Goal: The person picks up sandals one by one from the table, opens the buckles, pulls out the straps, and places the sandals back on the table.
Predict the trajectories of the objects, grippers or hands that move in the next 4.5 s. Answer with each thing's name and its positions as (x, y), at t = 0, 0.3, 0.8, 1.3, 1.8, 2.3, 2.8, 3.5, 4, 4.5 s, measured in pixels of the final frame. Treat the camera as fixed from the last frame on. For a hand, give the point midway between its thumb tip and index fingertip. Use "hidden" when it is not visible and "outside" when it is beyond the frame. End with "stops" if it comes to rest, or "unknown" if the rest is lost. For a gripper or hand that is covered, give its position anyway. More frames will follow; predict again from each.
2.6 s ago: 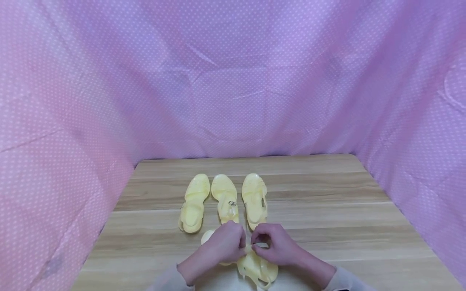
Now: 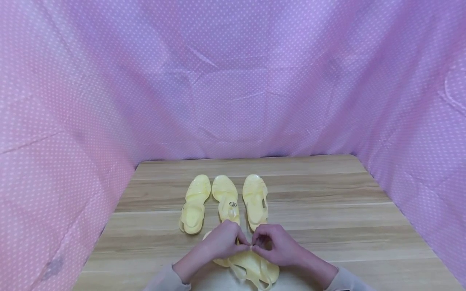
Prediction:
pale yellow plastic sandal: (243, 260) (243, 260) (243, 260) (243, 260) (243, 260) (243, 260) (243, 258) (244, 259) (272, 204) (300, 202)
left hand: (248, 253) (249, 252) (248, 254) (249, 252) (246, 255) (245, 256) (219, 233) (213, 242) (247, 177) (285, 178)
right hand: (251, 252) (251, 252) (251, 251) (252, 250) (252, 251) (254, 250) (253, 266) (259, 273) (284, 222) (306, 214)

